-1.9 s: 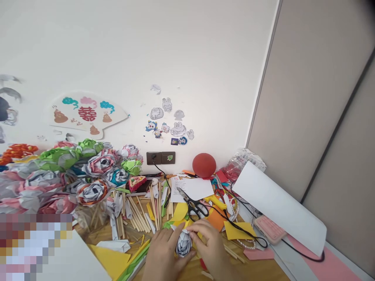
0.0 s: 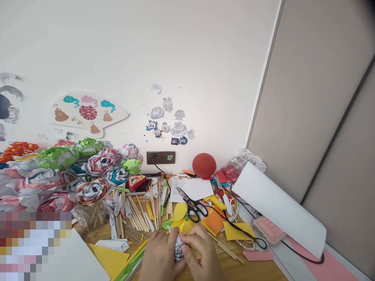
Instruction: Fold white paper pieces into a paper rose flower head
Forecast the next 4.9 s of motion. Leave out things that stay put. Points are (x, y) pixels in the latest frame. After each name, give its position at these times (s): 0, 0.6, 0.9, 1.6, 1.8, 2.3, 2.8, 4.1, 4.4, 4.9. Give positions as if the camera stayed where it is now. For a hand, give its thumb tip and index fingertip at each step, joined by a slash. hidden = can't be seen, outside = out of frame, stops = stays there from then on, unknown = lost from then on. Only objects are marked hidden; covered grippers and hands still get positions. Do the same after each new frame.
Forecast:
white paper rose: (179, 247) (186, 251) (188, 249) (184, 247) (183, 246) (183, 244) (183, 245) (185, 271) (182, 256) (186, 249)
left hand: (183, 244)/(181, 232) (183, 250)/(188, 218) (185, 242)/(187, 226) (183, 236)/(184, 233) (181, 234)/(180, 237) (180, 234)/(181, 231) (180, 236)/(182, 234) (189, 246)/(180, 249) (188, 239)/(183, 240) (184, 237)/(184, 236)
right hand: (185, 245)/(178, 241) (185, 238)/(182, 235) (190, 233)/(185, 232) (189, 235)/(186, 237) (187, 235)/(184, 237) (188, 235)/(183, 235) (189, 235)/(187, 241) (183, 248)/(190, 246) (186, 237)/(189, 240) (192, 237)/(189, 244)

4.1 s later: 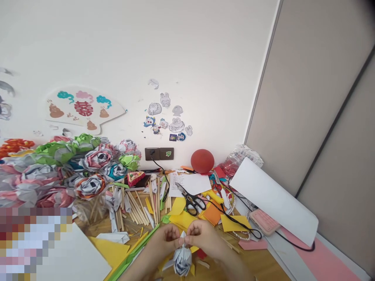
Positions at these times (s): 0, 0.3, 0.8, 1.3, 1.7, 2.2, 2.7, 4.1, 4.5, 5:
white paper rose: (183, 260) (180, 247) (184, 240) (185, 244) (185, 263) (183, 262) (186, 229) (176, 226) (180, 235) (183, 237)
left hand: (187, 237)/(179, 240) (186, 231)/(181, 231) (182, 229)/(182, 228) (183, 233)/(180, 240) (187, 243)/(180, 245) (177, 247)/(177, 249) (184, 236)/(183, 216) (175, 225)/(172, 218) (173, 229)/(180, 220) (178, 231)/(185, 219)
right hand: (181, 239)/(188, 237) (184, 229)/(186, 232) (189, 228)/(187, 235) (190, 231)/(185, 238) (187, 249)/(187, 242) (190, 246)/(185, 244) (194, 220)/(194, 224) (192, 227)/(184, 222) (191, 225)/(185, 219) (188, 229)/(185, 226)

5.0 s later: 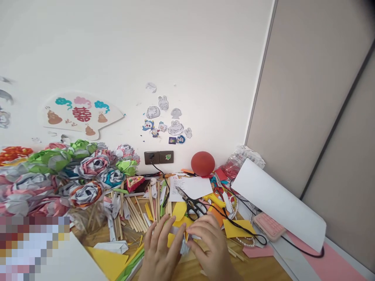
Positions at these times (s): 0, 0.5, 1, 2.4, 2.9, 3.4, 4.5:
white paper rose: (184, 246) (188, 246) (187, 245) (181, 272) (182, 240) (186, 243) (177, 239)
left hand: (178, 239)/(186, 226) (184, 237)/(186, 232) (183, 236)/(181, 239) (175, 254)/(182, 258) (186, 252)/(183, 221) (190, 249)/(187, 230) (180, 238)/(181, 223)
right hand: (188, 237)/(186, 234) (190, 232)/(189, 230) (189, 233)/(189, 235) (187, 256)/(183, 253) (187, 227)/(192, 229) (188, 231)/(189, 237) (187, 237)/(179, 233)

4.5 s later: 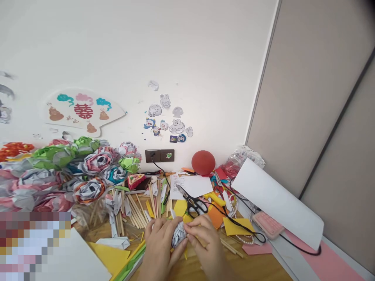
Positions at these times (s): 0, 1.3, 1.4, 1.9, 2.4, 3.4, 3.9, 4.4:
white paper rose: (179, 235) (179, 231) (181, 233) (187, 243) (188, 239) (182, 241) (184, 245) (186, 245)
left hand: (181, 234)/(182, 220) (185, 230)/(187, 227) (188, 239)/(185, 222) (181, 242)/(191, 219) (184, 233)/(185, 227) (184, 233)/(184, 231) (183, 232)/(183, 232) (181, 233)/(177, 240)
right hand: (188, 233)/(181, 229) (195, 228)/(185, 218) (201, 217)/(190, 211) (190, 226)/(188, 224) (191, 227)/(189, 227) (187, 230)/(185, 233) (187, 231)/(184, 232) (189, 231)/(189, 235)

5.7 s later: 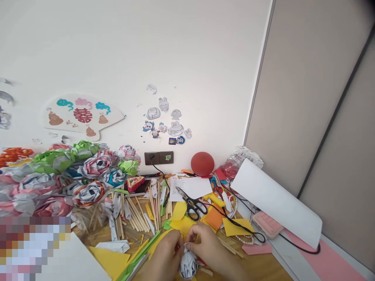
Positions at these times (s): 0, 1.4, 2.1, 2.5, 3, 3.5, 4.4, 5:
white paper rose: (188, 264) (186, 249) (184, 246) (181, 245) (177, 241) (180, 233) (182, 237) (182, 236)
left hand: (182, 245)/(182, 252) (183, 237)/(186, 235) (184, 246)/(184, 229) (180, 246)/(181, 238) (182, 241)/(181, 229) (185, 237)/(184, 218) (180, 228)/(178, 224) (180, 232)/(182, 223)
right hand: (191, 245)/(187, 244) (193, 234)/(188, 233) (189, 229)/(186, 231) (187, 238)/(180, 242) (188, 236)/(180, 232) (189, 225)/(185, 228) (189, 231)/(186, 230) (202, 214)/(200, 198)

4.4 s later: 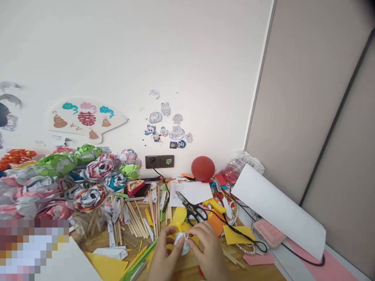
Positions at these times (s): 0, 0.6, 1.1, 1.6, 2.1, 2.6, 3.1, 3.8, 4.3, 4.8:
white paper rose: (182, 244) (182, 243) (173, 237) (173, 234) (176, 237) (183, 235) (180, 250) (185, 259) (183, 266) (183, 262)
right hand: (189, 237)/(186, 237) (203, 220)/(201, 203) (214, 223)/(198, 207) (194, 247)/(178, 241) (194, 233)/(191, 230) (190, 229)/(186, 224) (186, 244)/(182, 237) (188, 242)/(187, 245) (184, 247)/(187, 244) (186, 246)/(186, 243)

